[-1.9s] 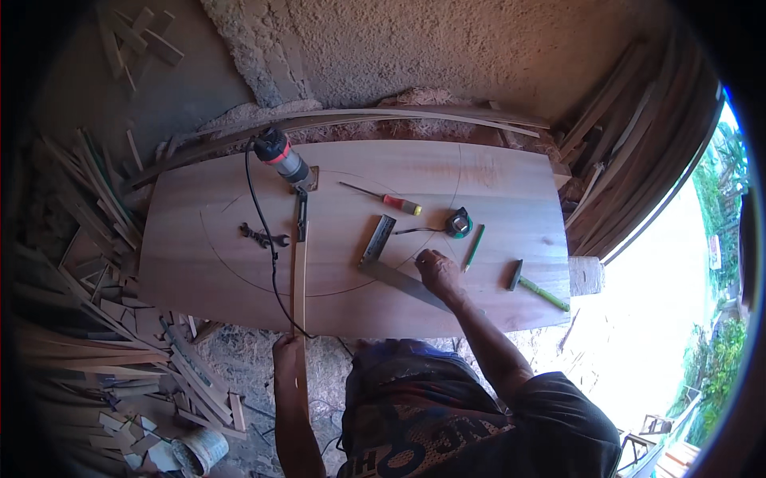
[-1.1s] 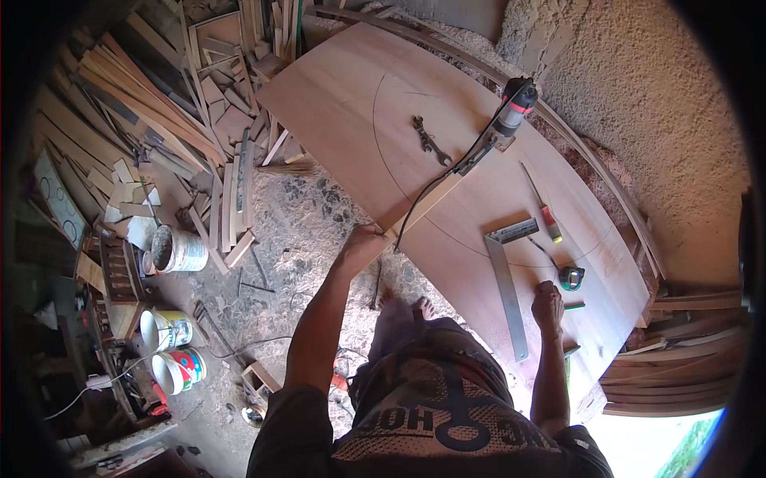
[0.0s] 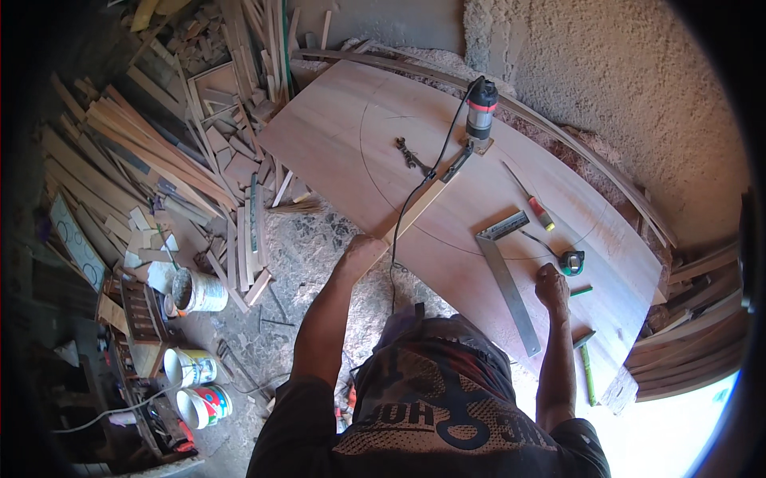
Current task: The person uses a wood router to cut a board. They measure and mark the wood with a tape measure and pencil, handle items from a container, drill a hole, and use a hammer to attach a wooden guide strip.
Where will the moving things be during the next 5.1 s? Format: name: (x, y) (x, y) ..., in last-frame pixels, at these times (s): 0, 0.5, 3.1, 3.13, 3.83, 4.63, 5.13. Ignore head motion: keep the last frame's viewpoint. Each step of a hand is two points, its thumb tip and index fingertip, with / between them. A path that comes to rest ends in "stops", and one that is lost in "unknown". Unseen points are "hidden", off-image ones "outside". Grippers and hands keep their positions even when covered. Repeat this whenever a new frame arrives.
orange electric drill: (339, 413) hidden (346, 402) (346, 399) (298, 412) (385, 224) (414, 215)
left hand: (377, 254)/(377, 255) (367, 242)/(370, 242) (373, 401)/(361, 410) (372, 400)/(362, 409) (336, 418)/(318, 414) (357, 258)/(352, 251) (388, 253)/(382, 260)
right hand: (544, 276)/(542, 273) (548, 325)/(552, 318) (428, 371)/(417, 368) (427, 371)/(416, 366) (355, 411)/(341, 391) (454, 271)/(453, 251) (465, 252)/(467, 215)

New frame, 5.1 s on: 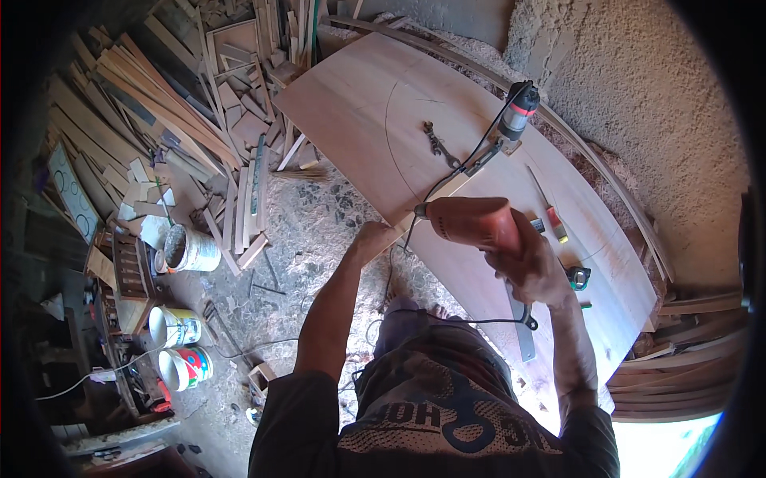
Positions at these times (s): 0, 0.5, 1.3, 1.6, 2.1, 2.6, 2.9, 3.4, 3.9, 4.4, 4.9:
orange electric drill: (472, 222) (437, 205) (432, 207) (432, 207) (430, 206) (432, 204) (431, 204) (423, 205) (392, 209) (388, 203) (380, 208)
left hand: (398, 238)/(391, 244) (407, 230)/(396, 243) (406, 230)/(397, 242) (403, 230)/(396, 243) (402, 230)/(395, 243) (402, 228)/(396, 243) (401, 229)/(396, 242) (392, 239)/(393, 244) (384, 243)/(389, 248) (378, 246)/(379, 244) (375, 238)/(379, 244)
right hand: (491, 256)/(496, 218) (452, 226)/(450, 192) (449, 227)/(446, 193) (449, 227)/(446, 193) (450, 227)/(446, 193) (449, 227)/(445, 191) (448, 227)/(445, 188) (441, 225)/(436, 192) (413, 215)/(413, 195) (404, 212)/(407, 190) (400, 215)/(400, 190)

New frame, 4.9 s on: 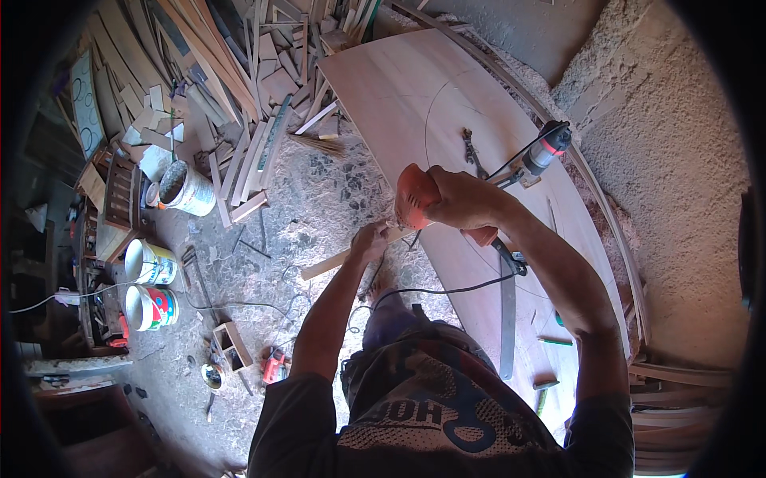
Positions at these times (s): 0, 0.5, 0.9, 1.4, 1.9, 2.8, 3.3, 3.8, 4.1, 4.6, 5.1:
trim router with wooden guide strip: (503, 184) (508, 188) (504, 190) (498, 191) (520, 183) (496, 195) stops
orange electric drill: (416, 197) (425, 200) (426, 205) (424, 207) (444, 183) (404, 213) (294, 347) (315, 333) (315, 321) (312, 314) (311, 322)
left hand: (387, 226)/(388, 233) (390, 228)/(392, 231) (391, 231)/(392, 231) (390, 230)/(392, 232) (391, 230)/(393, 232) (347, 252)/(345, 235) (278, 343)/(282, 338) (319, 329)/(307, 341) (319, 311)/(309, 324) (315, 317)/(312, 322) (302, 311)/(295, 303)
right hand: (436, 210)/(439, 186) (441, 212)/(444, 190) (442, 217)/(444, 194) (441, 221)/(442, 195) (459, 202)/(463, 178) (429, 243)/(430, 212) (328, 370)/(313, 338) (414, 361)/(410, 346) (413, 346)/(412, 333) (408, 352)/(407, 339) (384, 335)/(386, 329)

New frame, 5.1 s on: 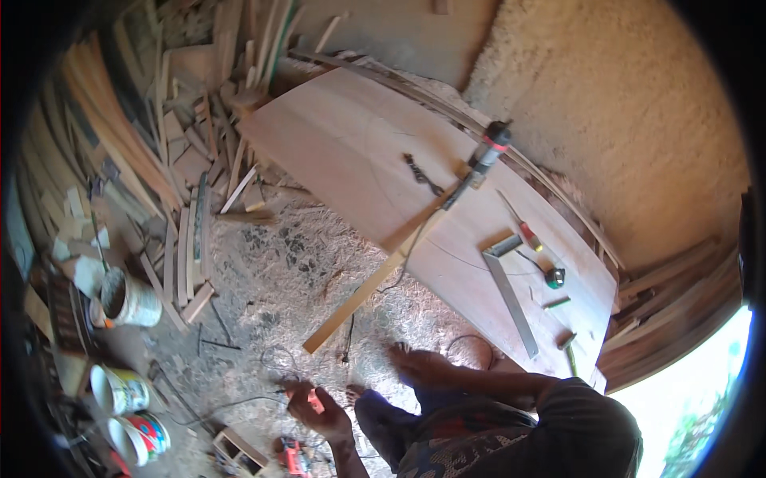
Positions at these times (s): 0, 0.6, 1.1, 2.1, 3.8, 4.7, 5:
green-handled hammer: (570, 354) (570, 354) (570, 354) (570, 354) (570, 354) (566, 357) (559, 315)
left hand: (318, 389)/(308, 384) (368, 273)/(375, 263) (368, 268)/(371, 261) (382, 264)/(381, 257) (382, 266)/(378, 269) stops
right hand: (404, 374)/(401, 368) (523, 295)/(524, 292) (514, 280)/(513, 274) (391, 255)/(391, 254) (534, 287)/(535, 279) (558, 371)/(563, 365) (549, 334)/(553, 328)

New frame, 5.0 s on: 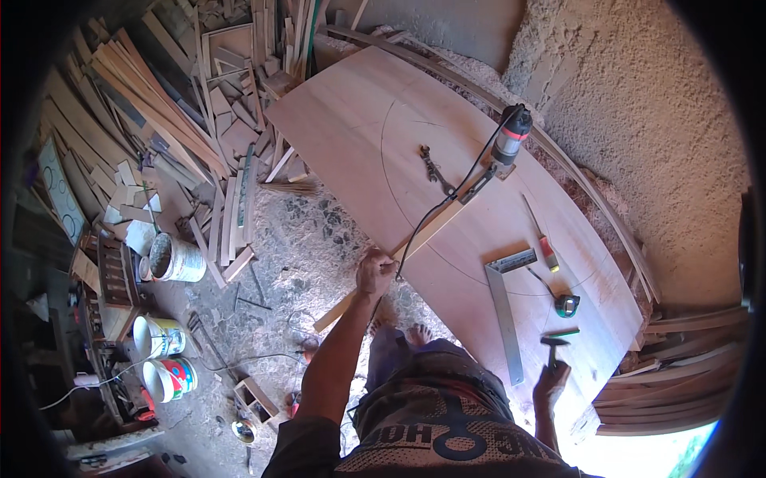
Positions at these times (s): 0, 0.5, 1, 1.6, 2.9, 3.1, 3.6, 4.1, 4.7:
green-handled hammer: (552, 358) (416, 274) (411, 273) (544, 336) (569, 366) stops
green and black tape measure: (566, 306) (566, 306) (566, 306) (566, 306) (569, 296) (587, 275) (445, 249) (435, 291) (487, 274)
bunch of dark wrenches: (433, 171) (433, 171) (433, 171) (433, 171) (404, 164) (392, 164) (440, 236) (434, 270) (489, 261)
green carpenter pencil: (560, 332) (560, 332) (560, 332) (560, 332) (560, 332) (560, 332) (560, 332) (561, 337) (574, 257)
left hand: (395, 263)/(389, 265) (403, 262)/(396, 260) (401, 265)/(395, 261) (397, 241)/(395, 239) (401, 171)/(393, 167) (386, 166)/(383, 165) (423, 264)/(435, 255) (433, 297)/(434, 286) (485, 285)/(475, 274)
right hand: (546, 368)/(552, 363) (426, 288)/(417, 261) (418, 289)/(411, 260) (534, 345)/(550, 332) (554, 300)/(564, 293) (571, 279)/(576, 279) (447, 261)/(459, 233) (556, 332)/(559, 331) (558, 282)/(561, 265)

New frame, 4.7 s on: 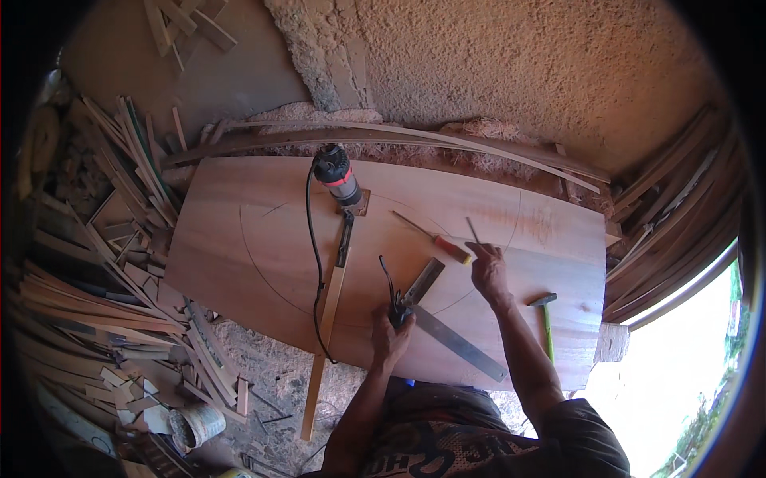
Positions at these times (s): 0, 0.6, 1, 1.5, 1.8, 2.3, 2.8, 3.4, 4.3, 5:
green-handled hammer: (547, 323) (547, 323) (547, 323) (547, 323) (547, 323) (547, 323) (547, 323) (548, 313) hidden (542, 345)
green and black tape measure: (401, 311) (413, 309) (417, 315) (492, 293) (550, 251) (559, 240) stops
bunch of dark wrenches: (394, 300) (407, 302) (408, 304) (490, 277) (544, 238) (549, 229) (538, 241) (538, 241) (538, 241) hidden
green carpenter pencil: (474, 233) (484, 278) (464, 310) (557, 289) (592, 265) (598, 261) hidden hidden hidden hidden
red and yellow screwdriver: (436, 239) (463, 271) (432, 314) (538, 282) (581, 256) (579, 251) (584, 256) (587, 256) (587, 256) hidden
metal try square: (436, 327) (436, 327) (444, 317) (536, 309) (574, 300) (574, 293) (579, 283) (579, 283) (579, 283) hidden
left hand: (410, 317)/(396, 312) (423, 313)/(413, 309) (426, 311)/(413, 301) (497, 292)/(484, 282) (549, 248)/(537, 239) (557, 236)/(546, 222) (506, 253)/(494, 239) (354, 348)/(341, 337) (334, 360)/(325, 352) (333, 362)/(327, 355)
right hand: (479, 260)/(470, 243) (463, 302)/(469, 290) (442, 329)/(452, 322) (532, 295)/(534, 296) (578, 264)/(575, 272) (578, 266)/(577, 268) (587, 276)/(590, 267) (546, 318)/(549, 309) (353, 215)/(356, 177) (344, 209)/(341, 171)

